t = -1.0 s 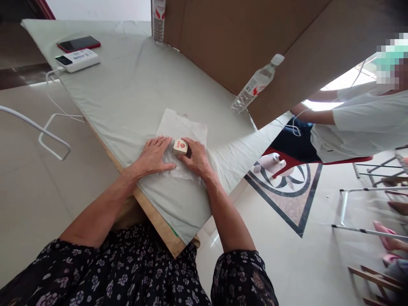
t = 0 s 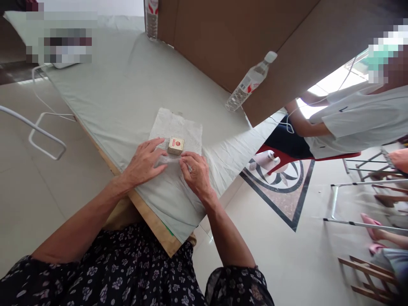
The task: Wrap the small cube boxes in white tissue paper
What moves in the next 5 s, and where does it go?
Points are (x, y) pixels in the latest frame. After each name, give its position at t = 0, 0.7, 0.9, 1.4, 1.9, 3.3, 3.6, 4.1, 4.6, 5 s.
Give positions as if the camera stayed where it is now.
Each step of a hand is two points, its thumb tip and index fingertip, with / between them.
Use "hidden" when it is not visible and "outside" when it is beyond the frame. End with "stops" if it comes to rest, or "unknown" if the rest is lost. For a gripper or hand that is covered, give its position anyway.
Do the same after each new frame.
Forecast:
small cream cube box with red logo: (176, 146) (176, 149) (176, 150) hidden hidden (182, 152) (182, 152) hidden hidden hidden
white tissue paper sheet: (176, 142) (178, 137) (178, 140) (177, 137) (175, 136) (186, 141) (185, 140) (181, 137) (183, 137) (183, 132)
left hand: (164, 164)/(166, 157) (172, 145)/(168, 144) (173, 146)/(170, 142) (154, 143)/(154, 136) (158, 144)/(149, 145) (176, 149)/(177, 148) (176, 151)/(177, 148) (177, 152)/(179, 144) (179, 152)/(180, 140) (179, 153)/(186, 144)
right hand: (180, 160)/(177, 163) (182, 145)/(183, 147) (192, 146)/(188, 144) (170, 153)/(167, 149) (169, 152)/(167, 150) (189, 149)/(202, 140) (189, 149)/(200, 135) (182, 148)/(183, 135) (194, 142)/(196, 134) (180, 132)/(187, 135)

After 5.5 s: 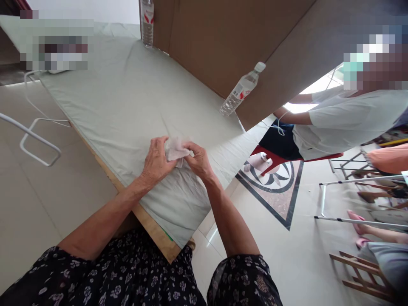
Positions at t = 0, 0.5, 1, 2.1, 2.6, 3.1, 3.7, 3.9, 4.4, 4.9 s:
small cream cube box with red logo: (175, 154) (172, 157) (171, 164) (171, 164) (170, 163) (171, 164) (172, 162) stops
white tissue paper sheet: (177, 150) (172, 152) (174, 155) (172, 156) (172, 157) (173, 157) (172, 159) stops
right hand: (180, 150)/(178, 152) (173, 161)/(175, 153) (174, 160)/(172, 160) (172, 161)/(177, 151) (170, 165)/(171, 157) (173, 164)/(179, 149) (175, 156)/(178, 147) (177, 150)/(177, 150) (176, 155)/(171, 156) (174, 166)/(169, 159)

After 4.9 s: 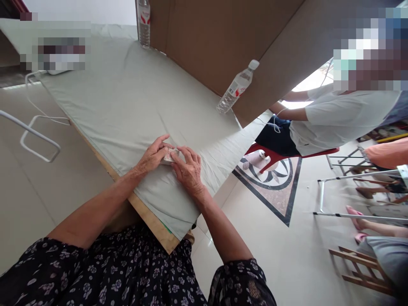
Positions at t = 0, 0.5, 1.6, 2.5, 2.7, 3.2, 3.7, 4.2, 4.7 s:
small cream cube box with red logo: (170, 156) (169, 157) (167, 155) (173, 154) (172, 156) (168, 159) (170, 148) (173, 152) (173, 152)
white tissue paper sheet: (170, 156) (169, 156) (167, 154) (174, 149) (175, 149) (178, 142) (178, 142) (176, 139) (179, 138)
left hand: (171, 148)/(170, 137) (168, 147)/(168, 148) (166, 158)/(166, 141) (170, 161)/(169, 136) (170, 162)/(170, 139) (173, 163)/(173, 149) (175, 151)/(173, 139) (150, 139)/(149, 141) (174, 143)/(177, 131)
right hand: (172, 161)/(167, 155) (171, 161)/(169, 154) (172, 155)/(171, 154) (184, 124)/(181, 128) (185, 117)/(184, 121) (191, 101)/(190, 107) (180, 137)/(178, 136) (195, 148)/(192, 150) (178, 149)/(182, 135)

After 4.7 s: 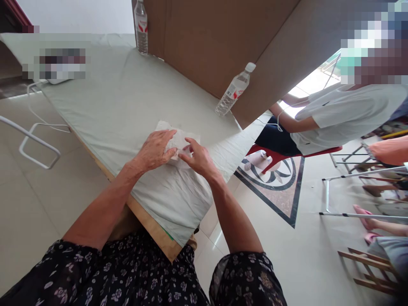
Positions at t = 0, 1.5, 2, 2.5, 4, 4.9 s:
small cream cube box with red logo: (173, 156) (173, 156) (219, 152) (176, 156) (175, 155) (174, 159)
white tissue paper sheet: (178, 142) (174, 153) (174, 153) (174, 153) (176, 144) (174, 146)
left hand: (173, 148)/(176, 136) (170, 171)/(172, 152) (165, 174)/(166, 150) (165, 176)/(166, 149) (172, 152)/(167, 155) (172, 154)/(167, 156)
right hand: (178, 153)/(181, 139) (175, 167)/(178, 152) (214, 154)/(225, 144) (174, 161)/(176, 146) (177, 154)/(182, 159) (178, 154)/(180, 157)

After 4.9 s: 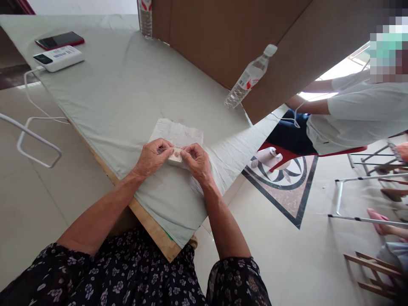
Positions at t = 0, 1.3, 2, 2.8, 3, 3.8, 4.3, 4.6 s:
white tissue paper sheet: (177, 142) (173, 140) (182, 140) (184, 145) (185, 145) (184, 144) (186, 142) (184, 140)
left hand: (173, 150)/(169, 152) (155, 149)/(146, 147) (171, 148)/(168, 150) (173, 155)/(176, 152) stops
right hand: (181, 150)/(183, 153) (167, 157)/(166, 155) (169, 158)/(167, 142) (192, 155)/(205, 146) (194, 154)/(206, 147) (193, 157)/(204, 150) (193, 156)/(203, 141) (184, 150)/(196, 135)

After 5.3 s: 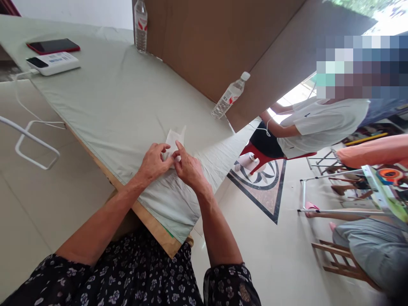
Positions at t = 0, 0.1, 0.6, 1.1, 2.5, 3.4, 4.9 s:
white tissue paper sheet: (174, 144) (174, 143) (175, 145) (175, 145) (174, 156) (171, 159) (166, 158)
left hand: (170, 158)/(170, 148) (173, 158)/(171, 150) (171, 159)/(176, 148) (171, 159)/(176, 156) (171, 160)/(172, 149) (172, 163)/(170, 146) (163, 147)/(163, 140)
right hand: (177, 162)/(173, 142) (177, 163)/(171, 141) (182, 154)/(176, 140) (180, 145)/(183, 141) (174, 156)/(172, 155) (175, 157)/(173, 161) (174, 162)/(173, 156)

